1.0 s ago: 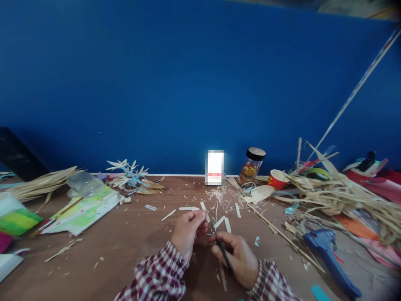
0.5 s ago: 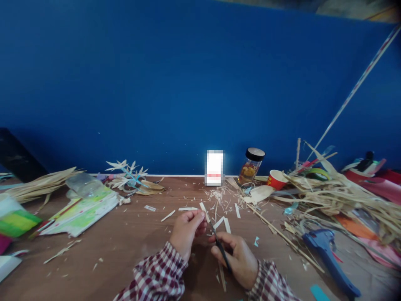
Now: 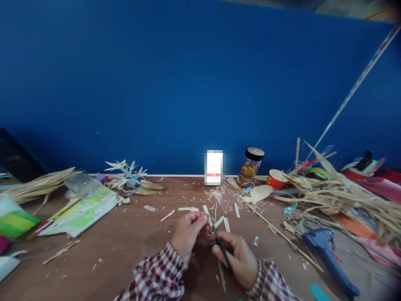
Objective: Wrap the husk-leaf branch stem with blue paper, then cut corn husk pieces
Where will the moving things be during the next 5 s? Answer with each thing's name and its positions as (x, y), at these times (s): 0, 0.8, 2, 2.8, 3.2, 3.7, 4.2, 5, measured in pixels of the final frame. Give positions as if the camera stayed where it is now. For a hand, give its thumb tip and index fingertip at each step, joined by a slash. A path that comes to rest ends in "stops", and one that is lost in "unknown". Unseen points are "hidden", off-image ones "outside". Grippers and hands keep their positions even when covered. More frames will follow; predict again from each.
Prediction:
black-handled scissors: (219, 242) (218, 240) (217, 239) (230, 229) (242, 218) (247, 217) (240, 221) (236, 225)
short corn husk strip: (207, 214) (206, 215) (207, 216) (170, 199) (166, 213) stops
short corn husk strip: hidden hidden hidden (219, 235) (219, 235) (226, 234) (219, 223) (209, 230)
left hand: (211, 215)/(209, 220) (208, 213)/(206, 215) (211, 215)/(208, 222) (171, 201)/(172, 199) (165, 204)/(166, 203) (217, 235)/(220, 235) (209, 230)/(212, 228) (206, 216)/(212, 213)
right hand: (212, 249)/(211, 245) (211, 249)/(209, 245) (212, 248)/(210, 245) (223, 234)/(221, 225) (234, 221)/(233, 215) (241, 216)/(239, 213) (230, 225)/(232, 213) (228, 227)/(229, 214)

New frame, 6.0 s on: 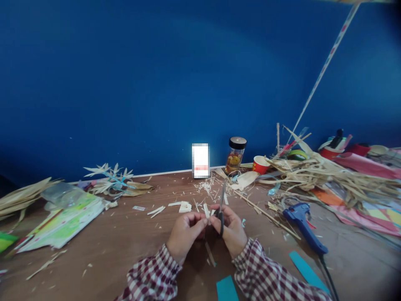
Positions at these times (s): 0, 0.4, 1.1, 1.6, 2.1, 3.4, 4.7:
black-handled scissors: (221, 212) (216, 215) (205, 228) stops
short corn husk strip: (207, 212) (195, 205) (189, 200) (190, 202) (190, 201) (189, 202) (187, 204)
left hand: (210, 218)/(207, 222) (199, 209)/(197, 213) (194, 207)/(193, 206) (195, 207)/(194, 208) (196, 207)/(194, 208) (194, 206)/(194, 206) (194, 205)/(193, 211)
right hand: (210, 218)/(212, 209) (208, 220)/(208, 209) (202, 236)/(196, 230) (202, 235)/(197, 230) (202, 234)/(197, 230) (200, 235)/(198, 230) (199, 237)/(197, 232)

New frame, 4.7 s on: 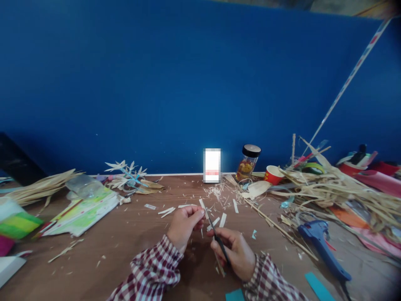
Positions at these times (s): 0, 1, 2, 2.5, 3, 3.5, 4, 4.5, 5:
black-handled scissors: (216, 236) (215, 236) (215, 235) (229, 223) (235, 218) (232, 220) (229, 222) (239, 213) (237, 214)
short corn husk strip: (203, 207) (203, 209) (203, 209) (201, 208) (210, 219) (216, 221) (208, 224) (171, 206) hidden
left hand: (207, 209)/(205, 215) (208, 210)/(205, 216) (207, 210)/(205, 216) (206, 210)/(201, 208) (209, 219)/(213, 217) (211, 212)/(211, 207) (212, 225)/(212, 216) (168, 203)/(170, 201) (185, 205)/(186, 208)
right hand: (211, 242)/(208, 237) (211, 242)/(208, 237) (211, 240)/(208, 236) (230, 220)/(219, 219) (226, 218)/(226, 210) (220, 226)/(223, 213) (218, 229)/(220, 215) (228, 218)/(233, 207) (226, 220)/(231, 209)

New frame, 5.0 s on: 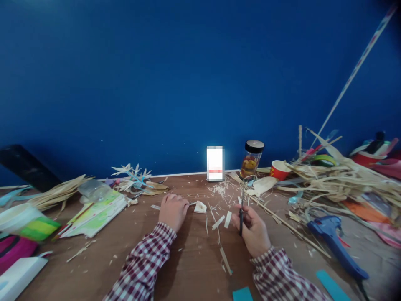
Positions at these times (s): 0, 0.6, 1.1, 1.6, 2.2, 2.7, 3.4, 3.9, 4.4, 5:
black-handled scissors: (242, 212) (241, 214) (247, 209) (238, 217) (235, 221) stops
longer corn husk strip: (192, 203) (217, 190) (230, 208) (231, 216) (222, 221) (219, 222) (221, 218) stops
left hand: (190, 204)/(191, 208) (211, 192)/(210, 200) (221, 210)/(220, 210) (221, 216)/(221, 206) (220, 218)/(218, 220) (219, 219)/(217, 223) (221, 223)/(221, 226) (224, 225)/(221, 228) (224, 226)/(221, 230) (223, 224)/(224, 220)
right hand: (231, 218)/(236, 207) (232, 216)/(234, 206) (240, 208)/(240, 203) (229, 223)/(230, 210) (226, 225)/(226, 214) (223, 228)/(223, 218) (224, 226)/(225, 215) stops

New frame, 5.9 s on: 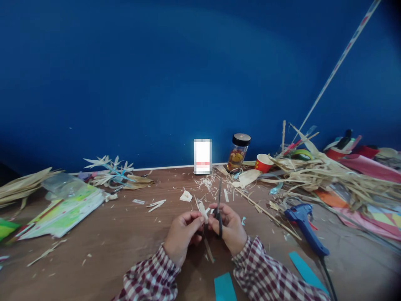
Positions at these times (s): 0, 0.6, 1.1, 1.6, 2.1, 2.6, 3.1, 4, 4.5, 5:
black-handled scissors: (219, 213) (218, 214) (219, 214) (212, 220) (203, 230) stops
longer corn husk strip: (203, 212) (202, 212) (202, 212) (190, 203) stops
left hand: (207, 217)/(204, 218) (208, 217)/(204, 220) (208, 217)/(206, 222) (195, 208)/(193, 211) (190, 204)/(188, 207) (191, 205)/(189, 209) (193, 206)/(191, 209) stops
right hand: (208, 219)/(210, 207) (206, 221)/(210, 209) (208, 218)/(210, 208) (205, 226)/(203, 218) (200, 237)/(196, 234) stops

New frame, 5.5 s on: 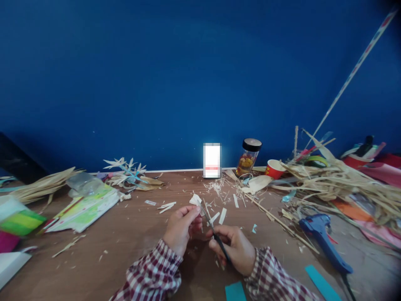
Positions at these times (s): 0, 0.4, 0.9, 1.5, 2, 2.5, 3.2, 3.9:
black-handled scissors: (214, 234) (215, 235) (215, 234) (214, 234) (214, 234) (214, 234) (215, 234) (228, 218)
longer corn husk strip: (199, 207) (200, 209) (201, 208) (201, 207) (201, 208) (201, 208) (201, 209) (205, 212)
left hand: (202, 208)/(200, 210) (202, 208)/(200, 212) (205, 211)/(203, 214) (205, 209)/(203, 214) (205, 210)/(203, 215) (204, 210)/(202, 214) (204, 211)/(203, 214) (210, 215)/(205, 218)
right hand: (209, 241)/(207, 238) (210, 241)/(207, 239) (211, 241)/(208, 239) (210, 239)/(208, 239) (209, 238)/(208, 238) (210, 238)/(207, 238) (209, 238)/(208, 239) (220, 224)/(220, 212)

